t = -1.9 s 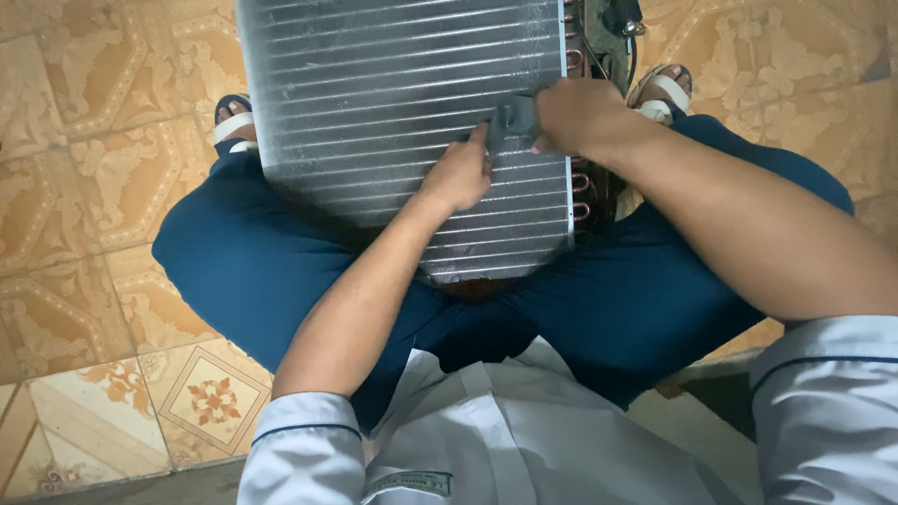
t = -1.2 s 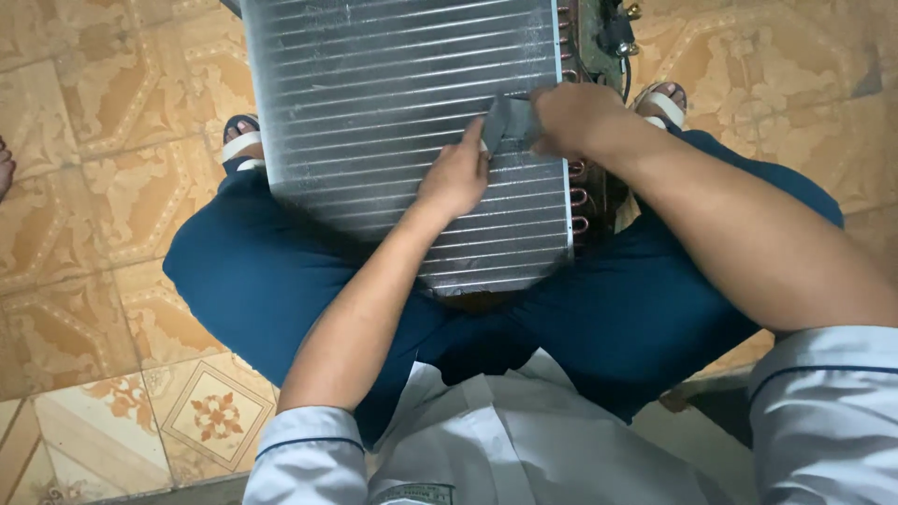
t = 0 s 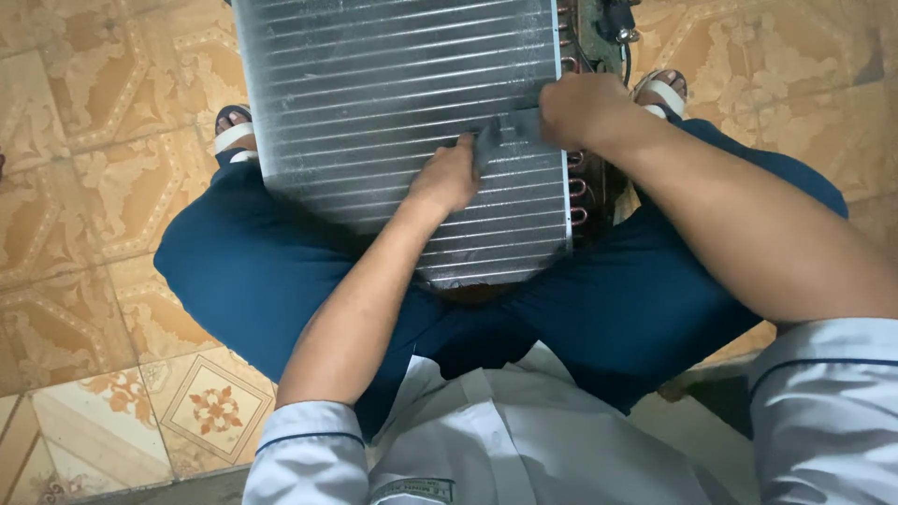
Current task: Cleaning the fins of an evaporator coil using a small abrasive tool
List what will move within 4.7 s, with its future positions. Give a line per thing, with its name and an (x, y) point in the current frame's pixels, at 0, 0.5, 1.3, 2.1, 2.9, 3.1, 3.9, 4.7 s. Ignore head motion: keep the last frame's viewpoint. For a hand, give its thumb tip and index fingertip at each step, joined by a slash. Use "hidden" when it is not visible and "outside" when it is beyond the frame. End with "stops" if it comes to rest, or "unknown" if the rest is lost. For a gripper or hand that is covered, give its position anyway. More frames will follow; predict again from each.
left hand: (468, 175)/(468, 148) (482, 177)/(484, 155) (481, 176)/(484, 160) (483, 179)/(488, 153) (485, 175)/(495, 149) (486, 173)/(496, 149) (472, 170)/(481, 149) (475, 173)/(486, 156)
right hand: (564, 124)/(572, 123) (553, 137)/(571, 144) (549, 139)/(573, 152) (551, 143)/(576, 159) (541, 141)/(577, 157) (538, 138)/(570, 144) (554, 130)/(580, 145) (551, 136)/(575, 152)

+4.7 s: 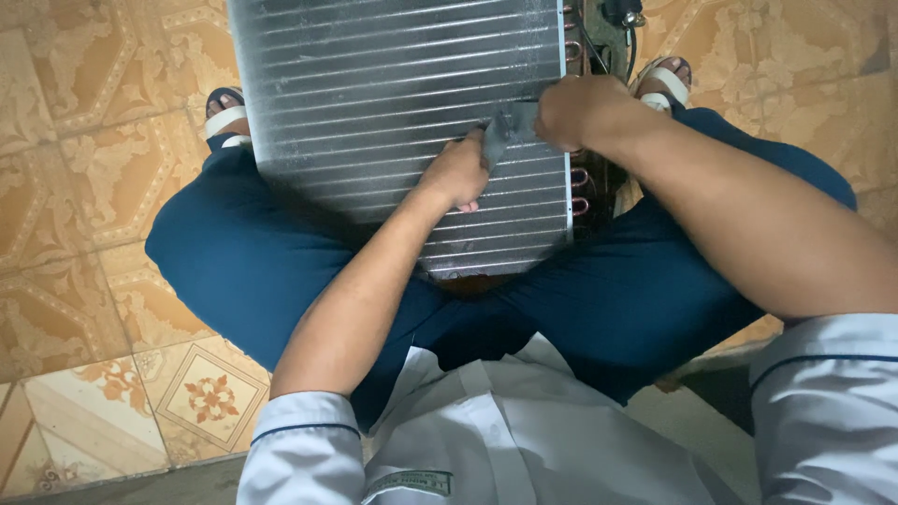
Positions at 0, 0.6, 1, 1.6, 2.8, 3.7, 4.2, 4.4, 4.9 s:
left hand: (474, 163)/(485, 146) (476, 167)/(484, 145) (481, 172)/(488, 145) (485, 172)/(486, 145) (488, 176)/(491, 150) (495, 175)/(494, 134) (487, 167)/(480, 127) (476, 168)/(478, 133) (479, 168)/(482, 132)
right hand: (551, 126)/(576, 142) (565, 134)/(575, 142) (566, 132)/(571, 144) (549, 121)/(562, 132) (553, 127)/(569, 139) (538, 131)/(558, 138) (552, 124)/(564, 134) (565, 121)/(570, 117) (541, 117)/(563, 109)

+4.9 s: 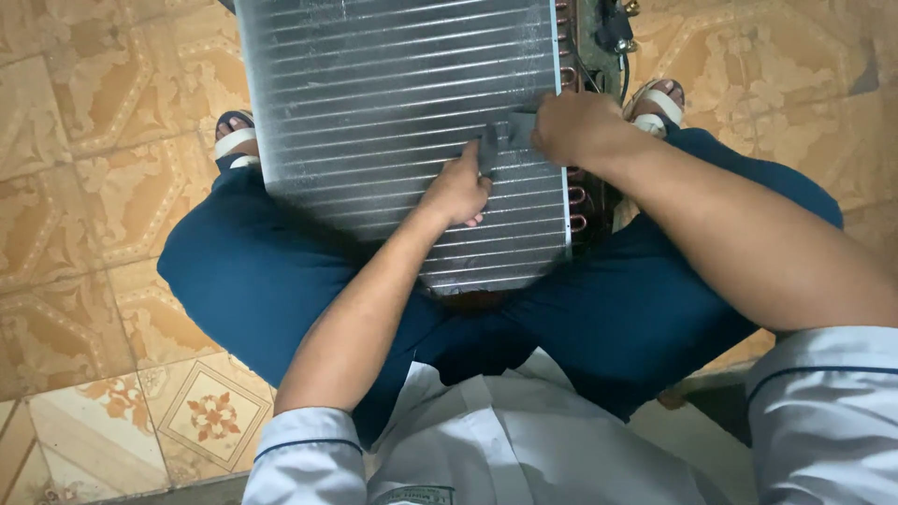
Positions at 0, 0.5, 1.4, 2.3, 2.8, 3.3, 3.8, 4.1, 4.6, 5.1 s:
left hand: (480, 184)/(483, 149) (478, 180)/(481, 139) (484, 176)/(484, 138) (490, 168)/(493, 122) (482, 171)/(469, 109) (478, 177)/(473, 125) (479, 179)/(472, 127) (479, 178)/(476, 125) (488, 179)/(490, 126) (489, 176)/(495, 121)
right hand: (540, 134)/(562, 126) (531, 140)/(553, 138) (530, 141)/(553, 141) (535, 132)/(556, 118) (540, 155)/(574, 127) (554, 148)/(576, 132) (553, 144)/(583, 136) (546, 139)/(573, 113) (547, 147)/(564, 114) (549, 139)/(563, 114)

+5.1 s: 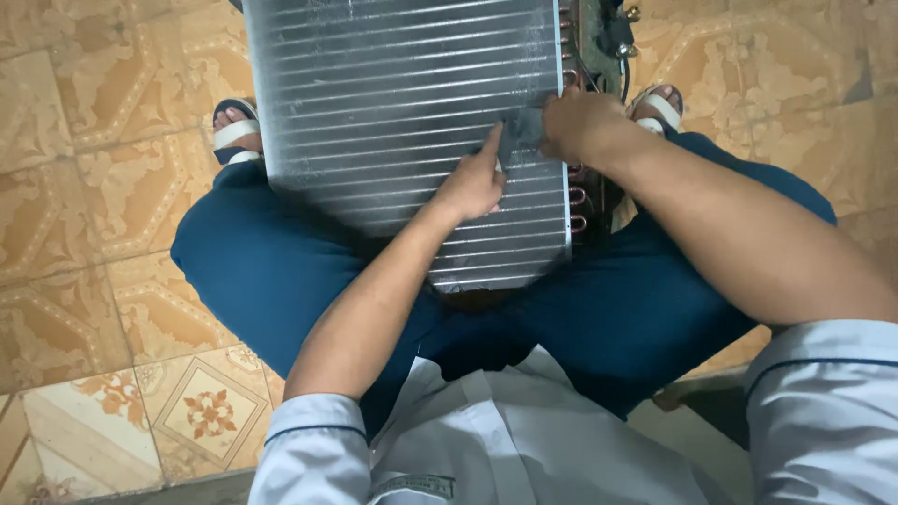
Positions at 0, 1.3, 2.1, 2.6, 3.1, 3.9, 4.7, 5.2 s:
left hand: (491, 179)/(497, 124) (496, 179)/(499, 127) (495, 178)/(502, 128) (493, 181)/(496, 133) (497, 189)/(496, 139) (499, 195)/(495, 146) (503, 182)/(501, 141) (490, 185)/(498, 135)
right hand: (551, 143)/(564, 119) (547, 141)/(560, 110) (550, 149)/(562, 119) (545, 153)/(563, 130) (547, 155)/(561, 134) (554, 159)/(571, 154) (546, 166)/(564, 154) (560, 160)/(576, 151)

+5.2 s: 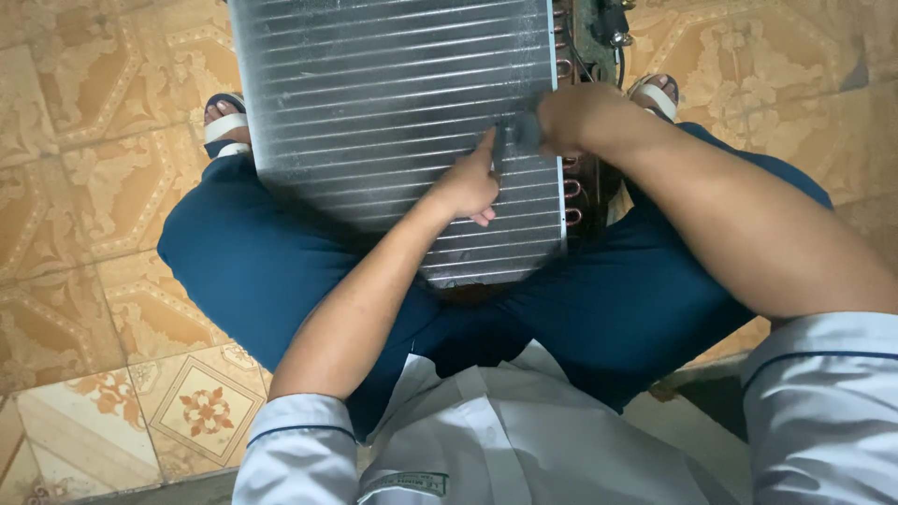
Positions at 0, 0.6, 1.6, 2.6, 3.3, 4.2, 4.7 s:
left hand: (485, 179)/(492, 128) (492, 187)/(494, 142) (496, 188)/(493, 168) (490, 193)/(491, 155) (503, 196)/(495, 167) stops
right hand: (555, 152)/(571, 144) (558, 158)/(565, 147) (537, 161)/(562, 154) (553, 155)/(569, 150) (535, 154)/(556, 140) stops

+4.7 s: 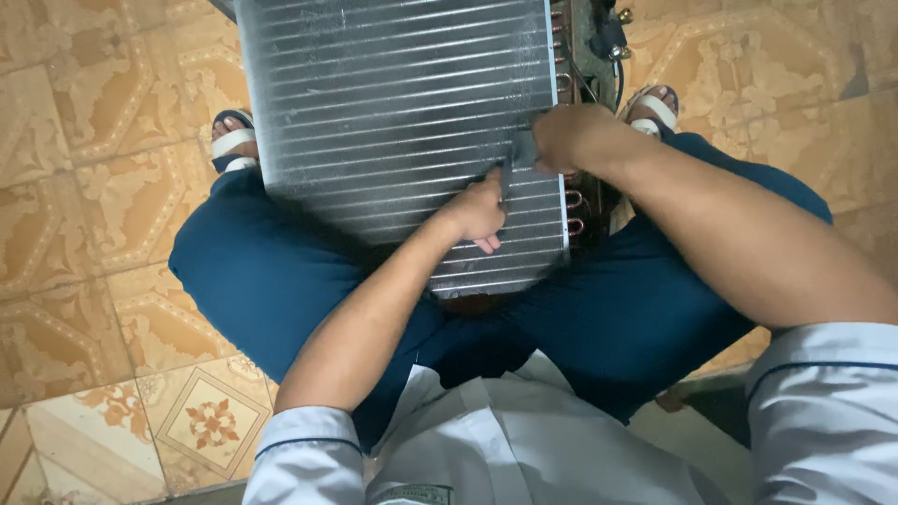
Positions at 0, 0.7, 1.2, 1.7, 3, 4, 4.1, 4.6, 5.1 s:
left hand: (501, 207)/(499, 181) (501, 199)/(502, 174) (498, 199)/(500, 171) (501, 201)/(498, 169) (492, 190)/(497, 148) (496, 187)/(505, 153) (492, 193)/(504, 156) (498, 196)/(505, 162) (495, 199)/(509, 164)
right hand: (543, 161)/(565, 159) (535, 161)/(555, 155) (529, 158)/(553, 168) (557, 163)/(566, 164) (568, 153)/(572, 147) (569, 159)/(573, 153) stops

